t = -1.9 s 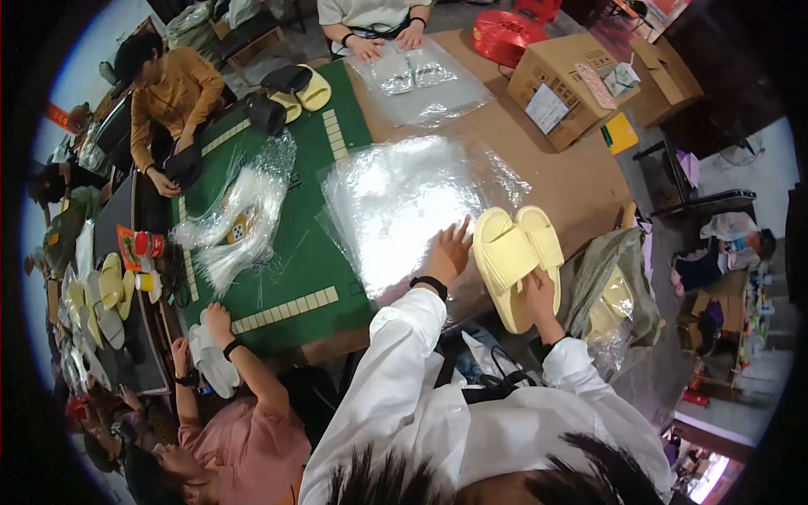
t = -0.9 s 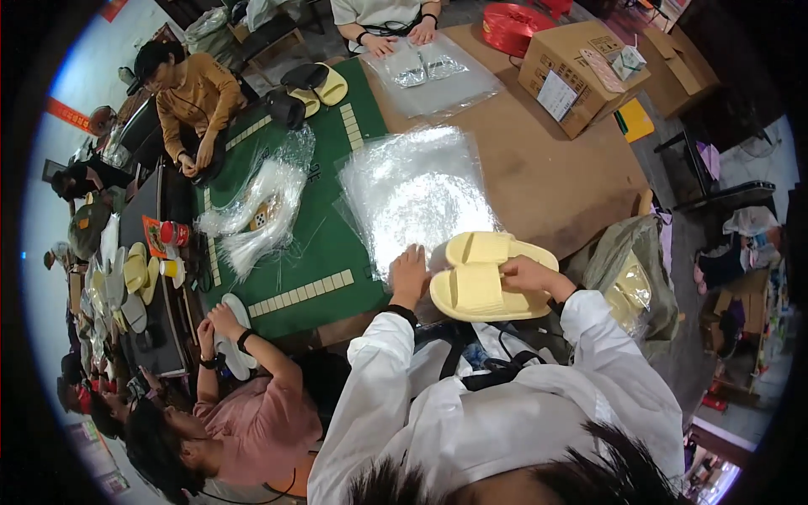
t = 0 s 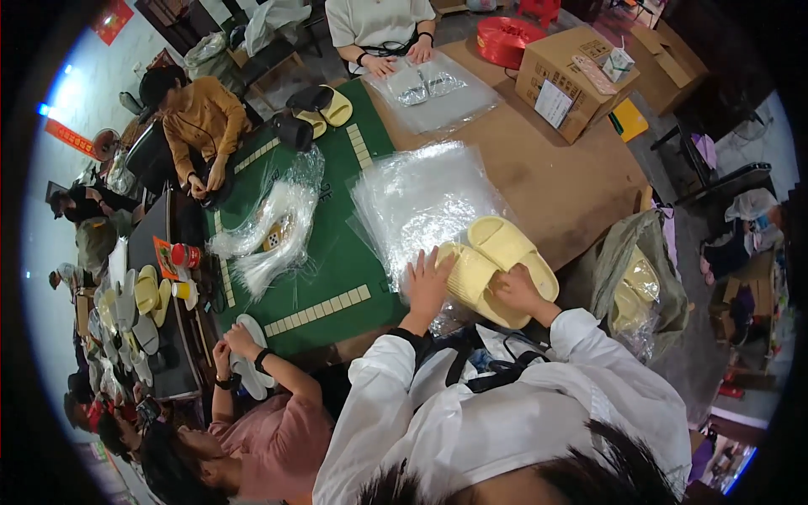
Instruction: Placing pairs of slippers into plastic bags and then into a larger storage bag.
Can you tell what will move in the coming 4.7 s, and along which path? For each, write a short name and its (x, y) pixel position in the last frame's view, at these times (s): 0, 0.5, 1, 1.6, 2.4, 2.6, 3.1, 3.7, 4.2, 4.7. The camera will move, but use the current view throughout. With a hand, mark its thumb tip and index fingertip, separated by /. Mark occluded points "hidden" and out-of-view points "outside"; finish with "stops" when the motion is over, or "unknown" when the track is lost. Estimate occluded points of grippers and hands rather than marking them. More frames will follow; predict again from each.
pair of yellow slippers: (497, 270) (484, 263) (465, 234) (460, 226) (466, 216) (475, 211) (493, 216) (554, 161) (547, 162) (547, 162)
stack of clear plastic bags: (423, 212) (423, 212) (423, 212) (423, 212) (423, 212) (423, 212) (423, 212) (436, 227) stops
clear plastic bag: (444, 234) (454, 250) (458, 238) (471, 233) (480, 227) (490, 222) (506, 223) (562, 171) (555, 177) (555, 177)
left hand: (445, 276)/(452, 255) (466, 296)/(479, 276) (456, 293)/(463, 270) (442, 300)/(443, 270) (466, 286)/(470, 258) (486, 273)/(489, 249) (507, 280)/(508, 260) (422, 262)/(401, 246) (416, 257)/(385, 251) (417, 262)/(391, 269)
right hand: (496, 290)/(495, 279) (482, 286)/(484, 269) (471, 265)/(469, 247) (487, 282)/(492, 275) (486, 304)/(485, 310) (502, 277)/(484, 291) (513, 247)/(502, 249) (580, 185)/(571, 182) (499, 235)/(507, 232) (482, 232)/(498, 225)

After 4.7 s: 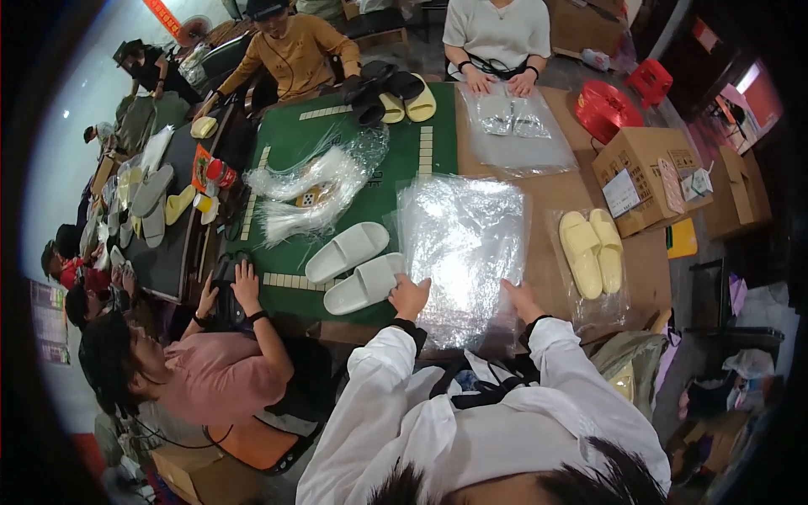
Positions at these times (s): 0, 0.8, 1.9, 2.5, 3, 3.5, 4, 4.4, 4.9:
stack of clear plastic bags: (463, 259) (452, 273) (492, 290) (481, 286) (460, 265) (471, 254) stops
pair of light grey slippers: (356, 266) (356, 266) (356, 266) (356, 266) (356, 266) (359, 270) (367, 253) (480, 292) (508, 280)
left hand: (427, 283)/(402, 278) (409, 305)/(405, 294) (420, 266)/(432, 266) (434, 285)/(433, 277) (421, 262)/(408, 250) (369, 276)/(338, 264) (371, 252)/(359, 240) (472, 281)/(472, 272) (450, 298)/(451, 288)
right hand: (499, 281)/(517, 281) (499, 281)/(497, 279) (531, 311)/(530, 304) (512, 316)/(511, 316) (478, 299)/(480, 277) (452, 303)/(453, 283) (438, 321)/(442, 301) (453, 336)/(456, 316) (509, 332)/(513, 321)

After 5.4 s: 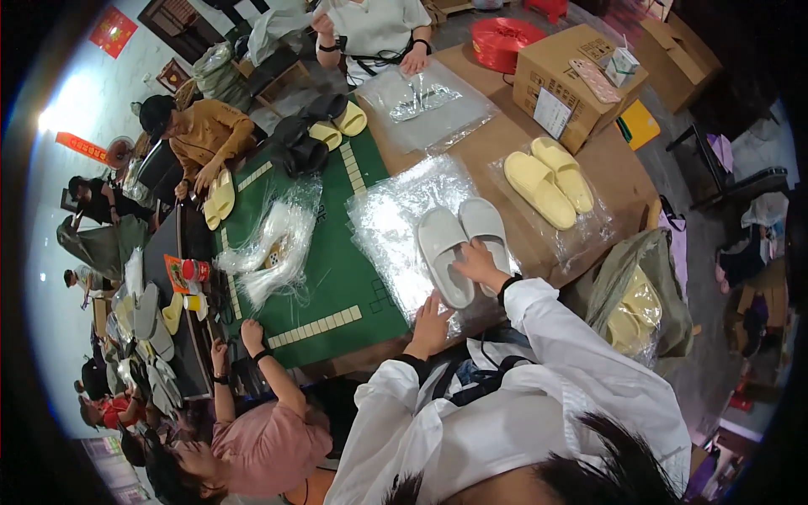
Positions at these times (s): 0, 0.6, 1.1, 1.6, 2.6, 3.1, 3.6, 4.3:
pair of light grey slippers: (463, 250) (505, 289) (493, 320) (493, 304) (504, 272) (510, 283) (485, 284) (504, 256)
clear plastic bag: hidden hidden (445, 247) (448, 248) (465, 249) (466, 255) (452, 246) (481, 246)
left hand: (445, 323)/(453, 308) (451, 309)/(448, 286) (442, 290)/(436, 278) (435, 274)/(437, 265) (468, 296)/(476, 286) (436, 256)/(437, 247) (427, 263)/(430, 253) (476, 292)/(489, 279)
right hand: (455, 265)/(463, 246) (524, 288)/(515, 283) (513, 319)/(502, 316) (511, 317)/(505, 310) (500, 293)/(503, 288) (514, 289)/(517, 286) (498, 286)/(494, 282) (496, 277)/(500, 274)

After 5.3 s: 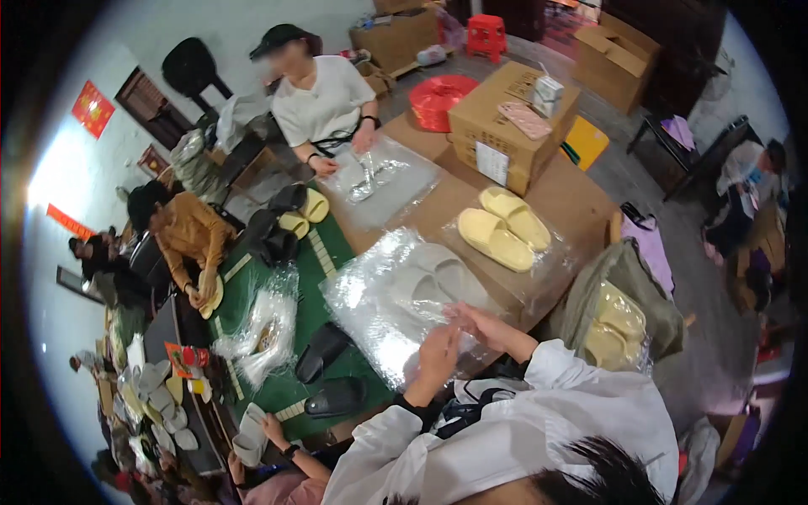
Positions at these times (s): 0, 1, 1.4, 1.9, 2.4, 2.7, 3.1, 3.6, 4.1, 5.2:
pair of light grey slippers: (436, 293) (485, 187) (481, 226) stops
clear plastic bag: (436, 307) (493, 196) (493, 240) stops
pair of black slippers: (328, 374) (328, 374) (328, 374) (328, 374) (328, 374) (339, 375) (342, 357) (337, 362) (327, 373) (327, 373)
left hand: (456, 335)/(457, 326) (440, 337)/(430, 320) (453, 347)/(445, 334) (436, 359)/(428, 347) (362, 383)/(336, 374) (357, 383)/(329, 374) (351, 352)/(326, 346) (330, 354)/(327, 357) (362, 330)/(358, 326) (363, 305)/(364, 304)
right hand: (462, 312)/(448, 310) (467, 164)/(456, 165) (387, 218)/(384, 205) (463, 288)/(457, 272) (442, 351)/(431, 330) (442, 355)/(433, 340) (450, 365)/(441, 347) (454, 368)/(444, 348) (448, 379)/(435, 360) (445, 345)/(446, 321)

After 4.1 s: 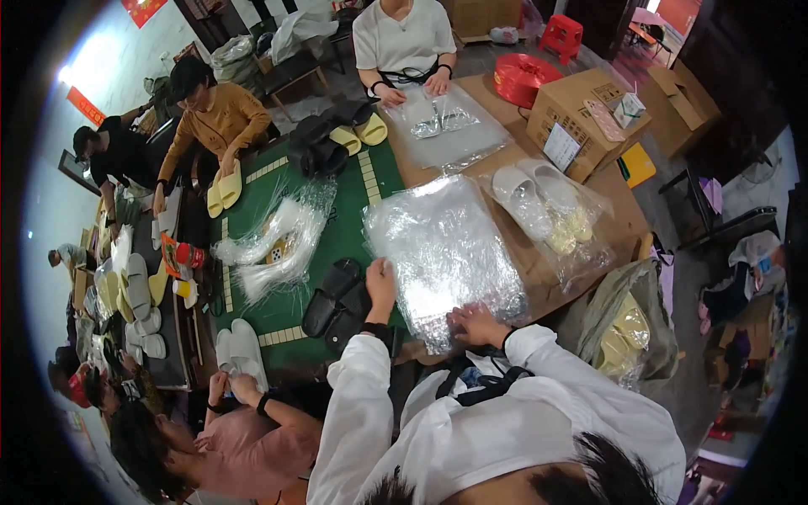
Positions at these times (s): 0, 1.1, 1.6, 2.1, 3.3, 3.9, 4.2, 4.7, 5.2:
pair of black slippers: (341, 304) (341, 304) (341, 304) (341, 304) (341, 304) (348, 307) (349, 301) (410, 278) (470, 257)
left hand: (389, 264)/(385, 259) (400, 238)/(401, 237) (432, 259)/(445, 249) (400, 231)/(402, 228) (407, 277)/(384, 263) (362, 302)/(322, 298) (359, 297)/(339, 293) (391, 259)/(390, 266) (466, 265)/(467, 264)
right hand: (460, 337)/(452, 315) (467, 302)/(473, 278) (493, 256)/(485, 240) (502, 215)/(504, 214) (484, 282)/(495, 262) (455, 315)/(454, 304) (456, 318)/(457, 302) (455, 324)/(457, 312) (514, 308)/(519, 302)

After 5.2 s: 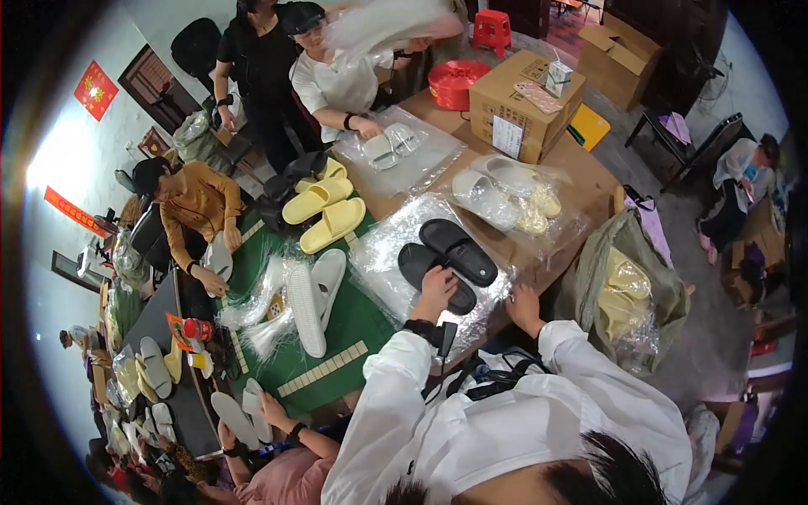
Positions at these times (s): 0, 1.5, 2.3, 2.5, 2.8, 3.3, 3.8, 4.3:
pair of black slippers: (447, 265) (481, 311) (437, 285) (437, 256) (424, 237) (487, 250) (485, 252) (512, 265)
clear plastic bag: hidden (442, 283) (439, 276) (451, 257) (443, 247) (509, 273) (505, 278) (524, 298)
pair of light grey slippers: (314, 298) (314, 298) (314, 298) (314, 298) (314, 298) (321, 299) (347, 293) (354, 289)
left hand: (446, 274)/(447, 272) (433, 321)/(433, 292) (453, 333)/(467, 304) (466, 337)/(476, 313) (472, 355)/(486, 327) (327, 319)/(294, 314) (336, 282)/(333, 288) (341, 281)/(345, 280)
right hand: (505, 300)/(509, 293) (503, 315)/(500, 301) (469, 293)/(470, 273) (463, 274)/(467, 257) (453, 246)/(457, 230) (521, 265)/(527, 246) (522, 270)/(525, 255) (538, 282)/(551, 270)

